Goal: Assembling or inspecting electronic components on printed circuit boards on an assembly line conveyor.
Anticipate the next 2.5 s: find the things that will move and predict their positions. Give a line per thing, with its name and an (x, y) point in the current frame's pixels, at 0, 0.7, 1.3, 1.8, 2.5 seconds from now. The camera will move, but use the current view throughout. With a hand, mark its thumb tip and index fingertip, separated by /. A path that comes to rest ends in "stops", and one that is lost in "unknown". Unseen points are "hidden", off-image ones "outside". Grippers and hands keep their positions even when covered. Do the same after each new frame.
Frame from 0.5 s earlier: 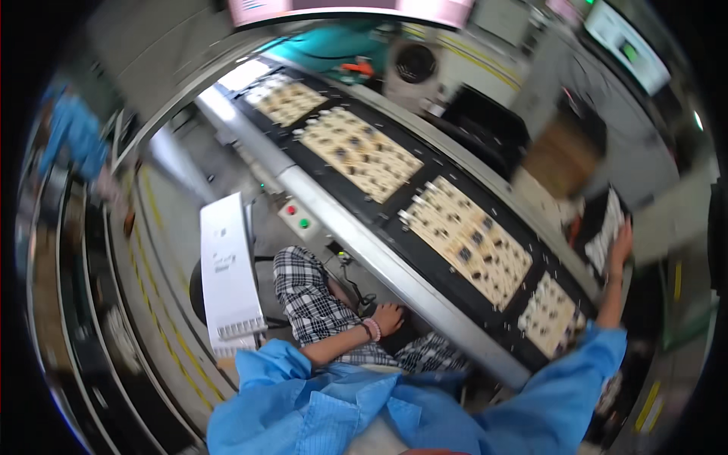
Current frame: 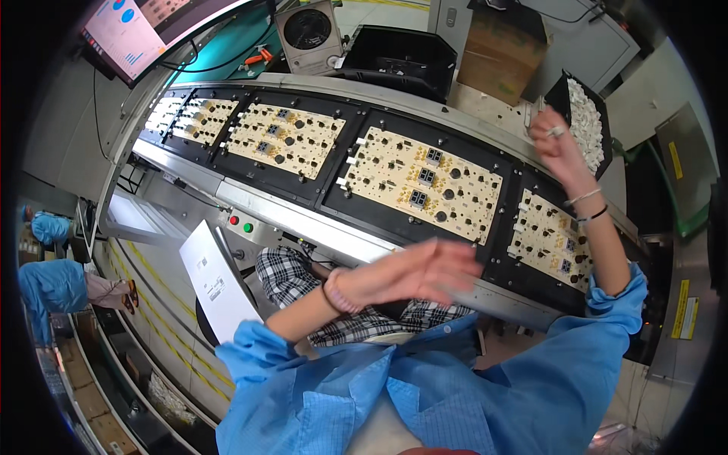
small white connectors (handful): (555, 132) (504, 152) (541, 167) (521, 157) (506, 195)
left hand: (435, 239)/(473, 255) (414, 175)/(435, 172) (414, 227)/(433, 220) (378, 211)/(388, 214) (369, 216)/(382, 235)
right hand: (549, 107)/(553, 121) (500, 131)/(493, 132) (555, 149)/(546, 159) (531, 153)/(514, 144) (507, 198)/(516, 194)

